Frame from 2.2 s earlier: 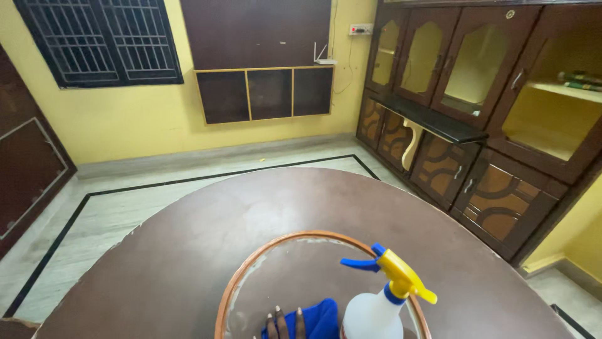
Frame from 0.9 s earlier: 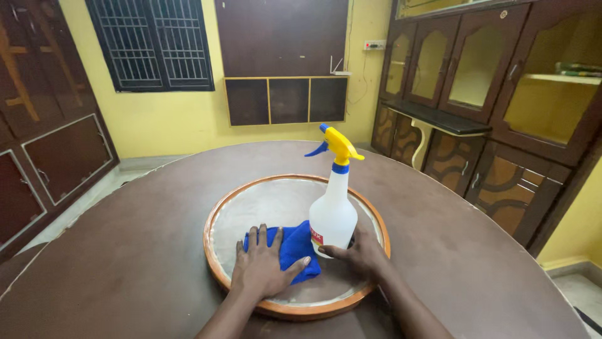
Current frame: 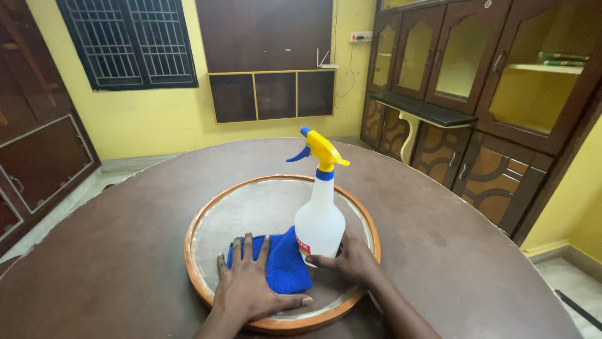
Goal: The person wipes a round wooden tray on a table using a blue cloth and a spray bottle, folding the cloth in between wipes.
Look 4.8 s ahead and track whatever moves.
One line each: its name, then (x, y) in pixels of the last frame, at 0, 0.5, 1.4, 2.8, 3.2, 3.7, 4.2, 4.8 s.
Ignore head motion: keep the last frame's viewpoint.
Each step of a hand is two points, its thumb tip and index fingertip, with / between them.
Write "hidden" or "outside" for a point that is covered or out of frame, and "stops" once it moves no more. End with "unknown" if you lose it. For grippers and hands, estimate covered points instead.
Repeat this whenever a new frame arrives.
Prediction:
white spray bottle with yellow and blue trigger: (321, 209) (321, 209) (321, 209) (321, 210) (341, 220) (442, 244) (406, 308) (400, 328)
folded blue cloth: (272, 261) (272, 261) (272, 261) (262, 244) (264, 246) (228, 222) (159, 245) (213, 248)
left hand: (307, 306)/(261, 237) (309, 306)/(261, 238) (308, 304)/(267, 238) (300, 271)/(257, 228) (304, 280)/(262, 233) (220, 208)/(223, 215) (85, 250)/(133, 219) (135, 256)/(188, 219)
right hand: (311, 261)/(323, 221) (311, 261)/(322, 222) (312, 264)/(326, 222) (301, 180)/(303, 160) (312, 169)/(304, 153) (364, 203)/(352, 185) (321, 273)/(318, 262) (300, 287)/(305, 283)

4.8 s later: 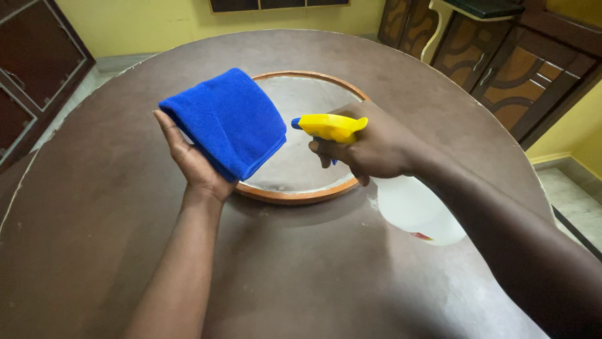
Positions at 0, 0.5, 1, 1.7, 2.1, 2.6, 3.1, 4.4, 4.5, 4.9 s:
white spray bottle with yellow and blue trigger: (400, 186) (405, 169) (441, 108) (450, 108) stops
folded blue cloth: (226, 123) (219, 116) (208, 120) (199, 106) (219, 115) (297, 148) (272, 123) (247, 136) (247, 135) (247, 127)
left hand: (152, 117)/(198, 89) (144, 111)/(190, 84) (130, 115)/(178, 84) (152, 82)/(186, 74) (213, 95)/(227, 106) (329, 144)/(310, 134) (307, 126)/(282, 100) (286, 133)/(253, 111) (286, 134)/(253, 111) (286, 124)/(254, 100)
right hand: (312, 146)/(316, 147) (352, 103)/(346, 102) (458, 36)/(456, 28) (361, 146)/(374, 139) (358, 132)/(379, 112) (362, 129)/(365, 115) (364, 130)/(363, 117) (366, 125)/(363, 113) stops

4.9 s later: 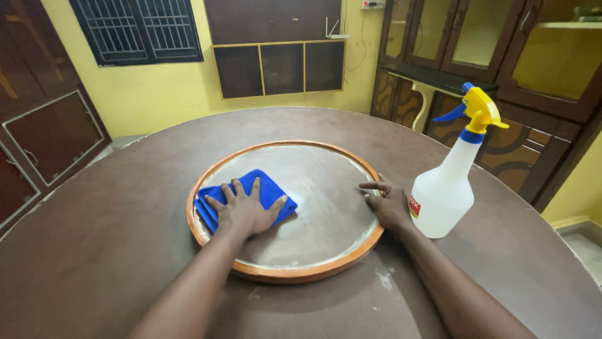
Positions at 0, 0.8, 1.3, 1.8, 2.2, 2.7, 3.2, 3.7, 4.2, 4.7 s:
folded blue cloth: (245, 203) (245, 197) (246, 197) (248, 202) (266, 222) (320, 223) (315, 184) (238, 183) (237, 213) (284, 222)
left hand: (284, 198)/(253, 176) (283, 195)/(253, 174) (283, 194)/(253, 173) (287, 203)/(256, 180) (307, 226)/(278, 195) (364, 232)/(335, 198) (350, 186)/(324, 163) (273, 179)/(244, 161) (279, 209)/(244, 187) (328, 220)/(289, 194)

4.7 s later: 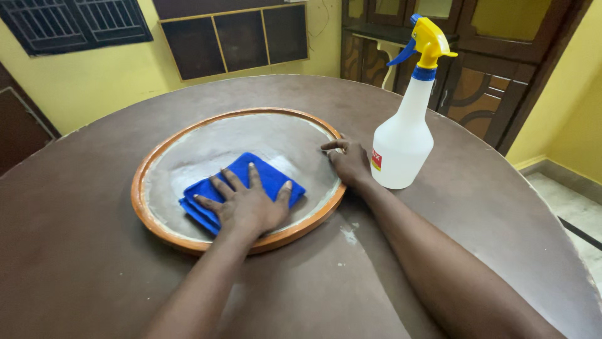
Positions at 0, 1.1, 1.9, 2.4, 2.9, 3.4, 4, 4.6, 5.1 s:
folded blue cloth: (243, 193) (253, 138) (185, 178) (207, 197) (226, 179) (176, 182) (194, 199) (174, 186) (195, 206)
left hand: (288, 185)/(246, 163) (289, 131)/(257, 116) (226, 168)/(188, 153) (252, 181)/(203, 168) (269, 171)/(227, 153) (216, 175)/(184, 154) (236, 182)/(190, 172) (211, 171)/(171, 158) (239, 185)/(186, 177)
right hand: (332, 155)/(325, 149) (333, 150)/(331, 144) (326, 147)/(334, 133) (335, 145)/(338, 138) (339, 157)/(339, 137) (340, 150)/(337, 133) (340, 155)/(344, 130) stops

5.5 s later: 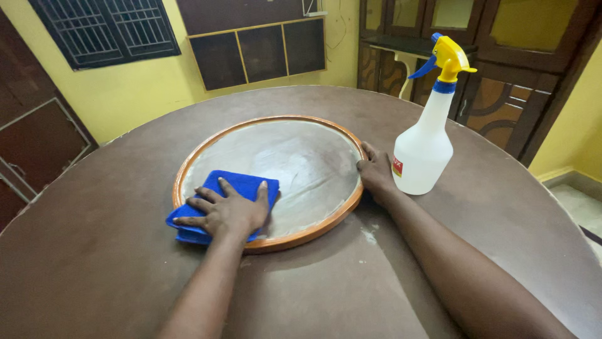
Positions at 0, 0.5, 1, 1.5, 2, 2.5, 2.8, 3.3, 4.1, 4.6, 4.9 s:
folded blue cloth: (224, 206) (200, 187) (226, 205) (222, 201) (205, 188) (237, 213) (225, 207) (205, 188) (219, 206) (209, 190) (205, 188)
left hand: (263, 188)/(216, 179) (234, 172)/(196, 160) (266, 187)/(217, 178) (259, 185)/(213, 174) (236, 174)/(198, 161) (276, 198)/(225, 187) (264, 193)/(209, 182) (236, 178)/(202, 159) (254, 191)/(197, 186) (240, 178)/(197, 167) (236, 179)/(197, 167)
right hand: (361, 165)/(356, 144) (361, 164)/(364, 143) (355, 159)/(370, 140) (358, 163)/(357, 146) (359, 162)/(365, 145) (354, 162)/(364, 145) (362, 165)/(361, 143) stops

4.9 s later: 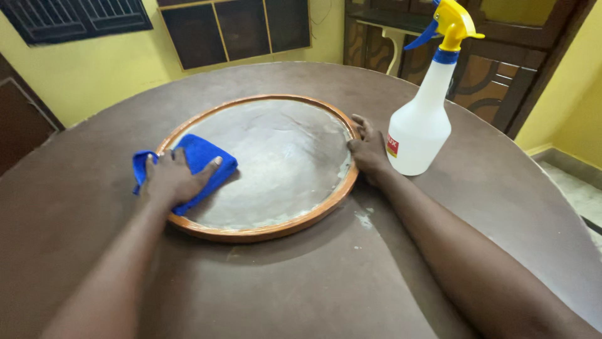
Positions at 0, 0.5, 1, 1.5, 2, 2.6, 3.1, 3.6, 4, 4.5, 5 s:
folded blue cloth: (186, 171) (211, 191) (195, 179) (189, 172) (209, 189) (204, 182) (191, 168) (208, 186) (209, 184) (194, 170) (208, 188)
left hand: (220, 161)/(177, 149) (246, 170)/(186, 169) (227, 162)/(174, 153) (222, 159)/(176, 145) (242, 170)/(183, 170) (239, 163)/(182, 156) (225, 159)/(184, 141) (243, 166)/(184, 164) (244, 167)/(187, 159) (228, 161)/(188, 143) (243, 170)/(186, 165)

